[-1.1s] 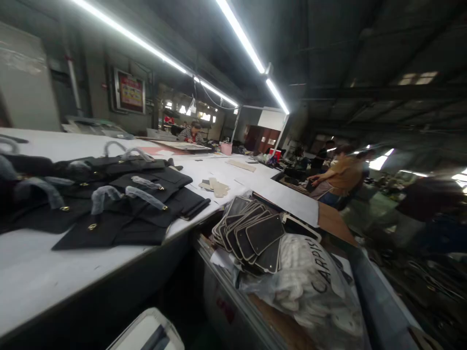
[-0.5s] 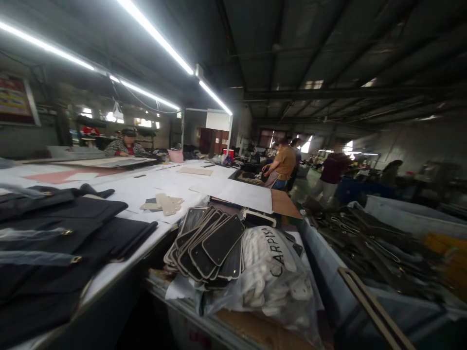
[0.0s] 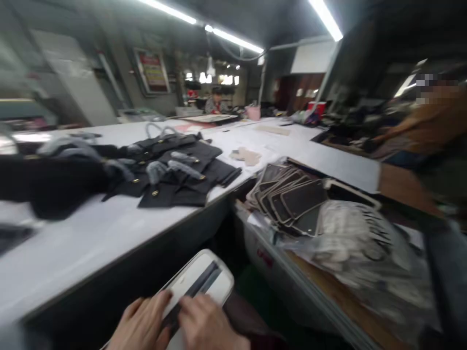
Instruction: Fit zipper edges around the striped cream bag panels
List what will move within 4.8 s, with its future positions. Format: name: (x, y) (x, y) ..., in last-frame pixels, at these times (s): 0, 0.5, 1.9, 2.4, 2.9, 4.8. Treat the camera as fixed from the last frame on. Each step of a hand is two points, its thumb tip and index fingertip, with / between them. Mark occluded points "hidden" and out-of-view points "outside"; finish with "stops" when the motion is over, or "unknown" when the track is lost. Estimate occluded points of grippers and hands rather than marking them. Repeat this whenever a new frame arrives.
black bag with striped cream base panel: (186, 303) (151, 347) outside outside outside (158, 321)
left hand: (161, 325)/(170, 303) (162, 325)/(170, 301) (194, 307)/(194, 319) (192, 311)/(194, 317) (200, 324)/(205, 326) (216, 289)/(217, 266)
right hand: (179, 336)/(173, 325) (216, 292)/(217, 299) (206, 304)/(200, 301) (212, 300)/(209, 298) (212, 309)/(213, 319) unknown

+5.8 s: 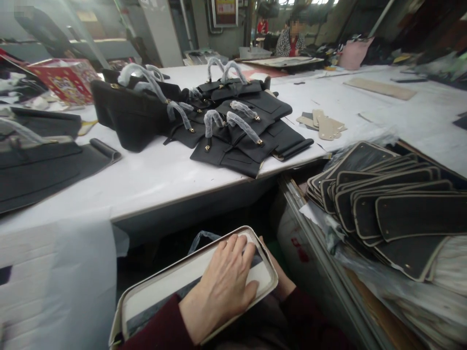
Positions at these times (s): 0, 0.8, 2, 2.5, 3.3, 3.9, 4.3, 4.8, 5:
black bag with striped cream base panel: (196, 292) (190, 298) (239, 274) (191, 307) (195, 307) (195, 302) (218, 282) (195, 298) (192, 297)
left hand: (257, 283)/(255, 254) (241, 259)/(252, 247) (240, 246)/(247, 244) (235, 249)/(244, 245) (237, 247)/(247, 249) stops
right hand: (262, 237)/(239, 253) (264, 259)/(256, 253) (257, 255)/(258, 258) (258, 258)/(256, 263) (255, 252)/(261, 257) (246, 257)/(248, 259) (247, 258)/(254, 257) (255, 245)/(253, 257) (252, 248)/(257, 261)

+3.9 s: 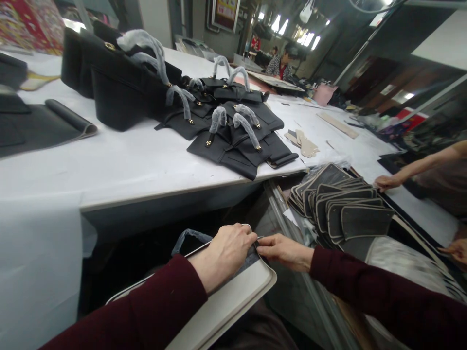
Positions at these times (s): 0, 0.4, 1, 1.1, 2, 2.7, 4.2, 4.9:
black bag with striped cream base panel: (204, 299) (227, 277) (206, 295) (201, 294) (241, 270) (212, 296) (197, 307) (209, 293)
left hand: (245, 245)/(251, 247) (245, 243)/(253, 246) (248, 244)/(256, 246) (247, 244)/(254, 246) (249, 237)/(251, 229) (110, 317)/(138, 296) unknown
right hand: (257, 252)/(255, 254) (255, 253)/(260, 253) (265, 240)/(258, 253) (262, 243)/(262, 256) (254, 250)/(250, 240) outside outside unknown

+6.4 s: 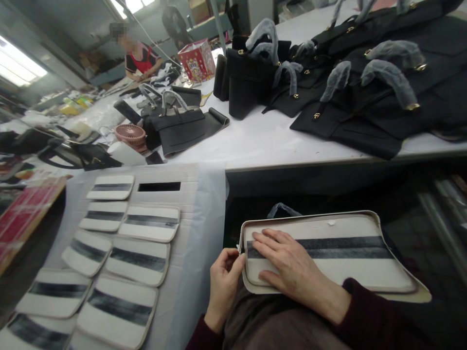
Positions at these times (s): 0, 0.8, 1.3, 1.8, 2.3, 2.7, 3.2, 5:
black bag with striped cream base panel: (321, 253) (310, 257) (307, 254) (313, 252) (315, 253) (316, 252) (322, 253) (308, 253)
left hand: (244, 255)/(242, 255) (235, 252)/(240, 258) (238, 251)/(240, 253) (239, 250)/(241, 251) (242, 248)/(243, 251) (245, 246)/(242, 252) (249, 245)/(243, 253) (245, 234)/(258, 237)
right hand: (264, 271)/(252, 246) (262, 269)/(247, 255) (262, 269)/(245, 250) (263, 268)/(246, 248) (265, 267)/(252, 235) (266, 267)/(253, 236) (267, 267)/(253, 237) (263, 264)/(242, 251)

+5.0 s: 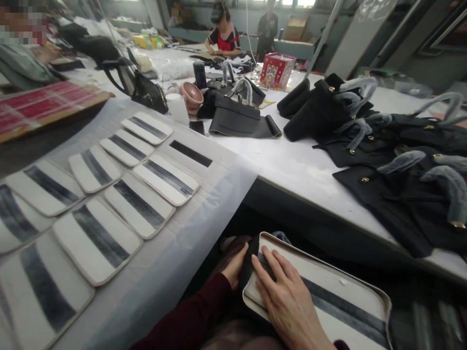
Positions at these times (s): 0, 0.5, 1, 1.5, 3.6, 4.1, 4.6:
black bag with striped cream base panel: (314, 297) (308, 287) (309, 291) (320, 303) (342, 303) (350, 300) (307, 295)

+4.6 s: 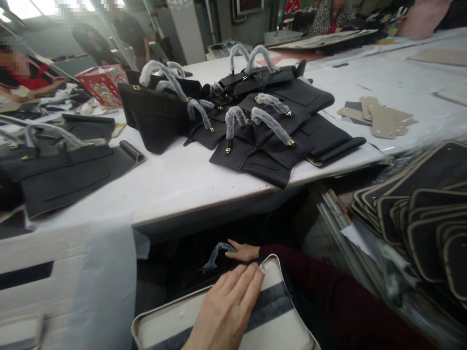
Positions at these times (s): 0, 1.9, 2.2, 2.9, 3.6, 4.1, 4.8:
black bag with striped cream base panel: (228, 321) (225, 326) (220, 332) outside outside outside outside
left hand: (250, 295)/(263, 272) (178, 281)/(184, 283) (138, 287)/(162, 275) (152, 323)/(165, 309) (109, 341)/(150, 304) unknown
right hand: (228, 255)/(229, 247) (199, 269)/(212, 271) (198, 271)/(209, 270) (184, 285)/(192, 289) (151, 307)/(171, 311) (132, 325)/(141, 319) (126, 324)/(146, 337)

